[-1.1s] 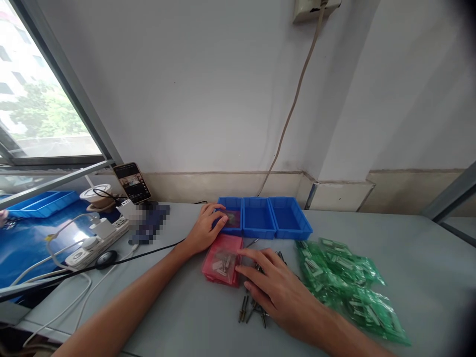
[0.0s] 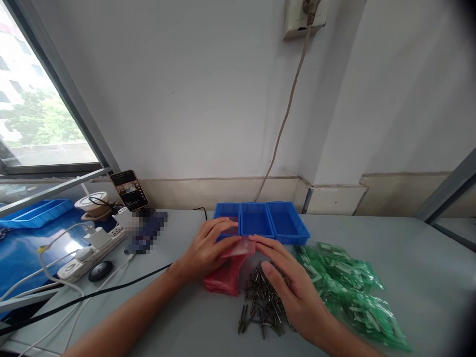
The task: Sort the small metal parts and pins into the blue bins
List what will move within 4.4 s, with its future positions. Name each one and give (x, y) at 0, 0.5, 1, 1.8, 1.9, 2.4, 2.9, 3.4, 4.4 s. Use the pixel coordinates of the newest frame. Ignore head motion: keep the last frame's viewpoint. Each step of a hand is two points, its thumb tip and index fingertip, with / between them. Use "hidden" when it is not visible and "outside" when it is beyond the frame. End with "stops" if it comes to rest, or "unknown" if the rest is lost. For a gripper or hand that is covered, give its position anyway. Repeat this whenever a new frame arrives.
pink plastic bag of small metal parts: (237, 250) (250, 251) (255, 243) (253, 255) (248, 252) (242, 256) (238, 257) (239, 254) (225, 213)
left hand: (232, 247)/(241, 237) (225, 247)/(232, 253) (229, 252)/(246, 246) (236, 252)/(243, 251) (237, 251)/(240, 250) (233, 239)/(226, 251) (232, 234)/(224, 251) (231, 233)/(232, 254) (218, 221)/(221, 217)
right hand: (264, 264)/(249, 244) (272, 243)/(258, 242) (267, 245)/(261, 242) (266, 249)/(260, 248) (266, 251)/(259, 255) (264, 257)/(257, 263) (261, 272)/(246, 256) (266, 266)/(249, 255) (269, 250)/(257, 236)

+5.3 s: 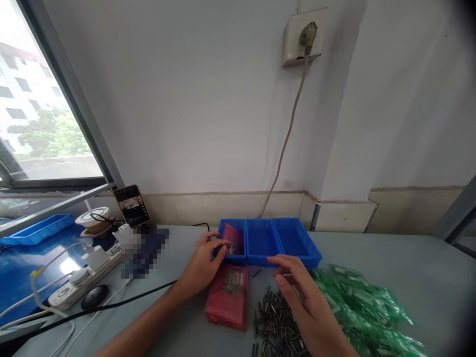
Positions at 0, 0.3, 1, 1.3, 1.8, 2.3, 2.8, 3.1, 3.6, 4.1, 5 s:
pink plastic bag of small metal parts: (228, 294) (228, 294) (228, 294) (228, 294) (228, 294) (228, 294) (228, 294) (228, 294) (228, 294) (227, 294) (256, 285)
left hand: (224, 246)/(229, 244) (226, 248)/(230, 249) (230, 253)/(233, 249) (231, 255)/(231, 248) (231, 255)/(228, 252) (232, 254)/(230, 252) (235, 260)/(232, 254) (235, 258)/(231, 252) (230, 251)/(231, 248) (230, 252)/(233, 249) (238, 276)/(252, 270)
right hand: (279, 275)/(270, 260) (280, 275)/(271, 261) (281, 274)/(271, 261) (279, 277)/(269, 263) (262, 305)/(248, 299) (260, 314)/(246, 304) (261, 324)/(241, 313) (260, 325)/(240, 314) (260, 324)/(240, 313) (260, 325)/(237, 310) (277, 279)/(260, 269)

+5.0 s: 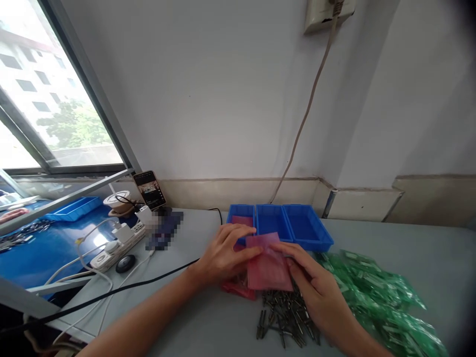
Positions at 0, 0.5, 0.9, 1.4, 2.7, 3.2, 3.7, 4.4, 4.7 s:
pink plastic bag of small metal parts: (266, 262) (270, 258) (277, 266) (267, 248) (274, 258) (260, 259) (259, 261) (267, 256) (266, 260)
left hand: (249, 254)/(262, 249) (262, 273)/(258, 264) (264, 294)/(266, 264) (249, 257)/(266, 248) (252, 255)/(262, 253) (250, 244)/(244, 253) (250, 241)/(247, 256) (250, 258)/(252, 231) (250, 256)/(262, 251)
right hand: (287, 259)/(271, 249) (282, 255)/(281, 268) (285, 252)/(283, 269) (289, 254)/(274, 248) (287, 251)/(284, 242) (280, 264)/(274, 279) (285, 272)/(268, 262) (291, 260)/(279, 254) (287, 261)/(277, 253)

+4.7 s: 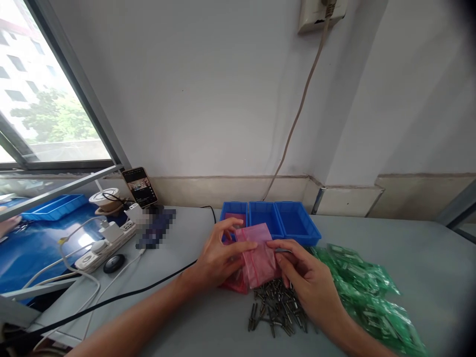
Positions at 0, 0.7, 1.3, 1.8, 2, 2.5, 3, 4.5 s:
pink plastic bag of small metal parts: (257, 255) (270, 265) (260, 239) (264, 265) (270, 270) (262, 252) (252, 256) (249, 251)
left hand: (242, 251)/(254, 246) (254, 284)/(257, 264) (242, 251)/(258, 242) (252, 267)/(246, 264) (255, 280)/(253, 267) (243, 258)/(261, 250) (244, 247)/(246, 246) (242, 246)/(249, 237)
right hand: (278, 255)/(269, 248) (278, 245)/(279, 263) (279, 249)/(268, 239) (273, 248)/(271, 254) (276, 245)/(274, 244) (274, 247)/(280, 269) (276, 255)/(260, 262) (276, 262)/(261, 265)

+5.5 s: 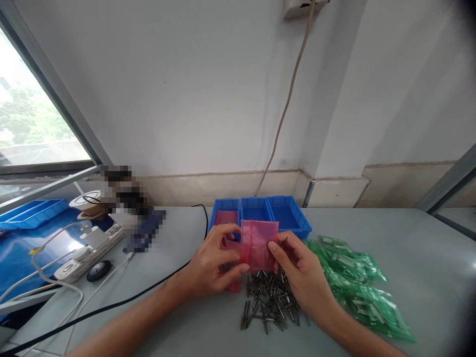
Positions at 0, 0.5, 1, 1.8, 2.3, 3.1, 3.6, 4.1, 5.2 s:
pink plastic bag of small metal parts: (259, 245) (261, 259) (218, 215) (226, 219) stops
pink plastic bag of small metal parts: (230, 275) (230, 275) (230, 275) (230, 275) (230, 275) (230, 251) (245, 244) (251, 254) (252, 246)
left hand: (244, 266)/(240, 264) (246, 284)/(252, 263) (215, 218)/(220, 211) (225, 227)/(226, 228) (227, 231)/(228, 226) (232, 237)/(228, 213) (237, 245)/(240, 244) (247, 255)/(247, 252) (251, 263)/(250, 253)
right hand: (270, 242)/(271, 251) (274, 240)/(267, 251) (276, 241)/(263, 239) (253, 277)/(243, 280) (252, 283)/(239, 278) (260, 266)/(241, 253) (264, 249)/(259, 251) (262, 251)/(261, 260) (264, 248)/(259, 253)

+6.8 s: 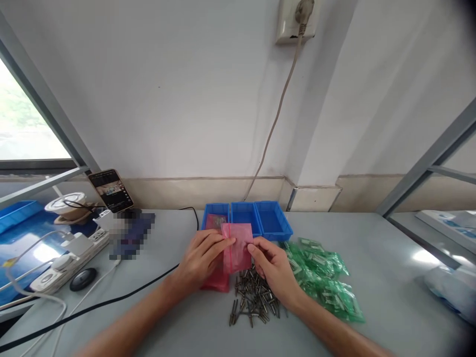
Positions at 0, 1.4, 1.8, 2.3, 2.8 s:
pink plastic bag of small metal parts: (238, 247) (240, 260) (243, 256) (244, 238) (235, 239)
left hand: (218, 250)/(233, 242) (228, 260)/(234, 256) (225, 258)/(226, 258) (221, 255)/(238, 244) (224, 245)/(230, 242)
right hand: (248, 245)/(246, 254) (250, 255)/(245, 251) (251, 250)/(247, 248) (251, 239)/(252, 245) (255, 247)/(245, 252)

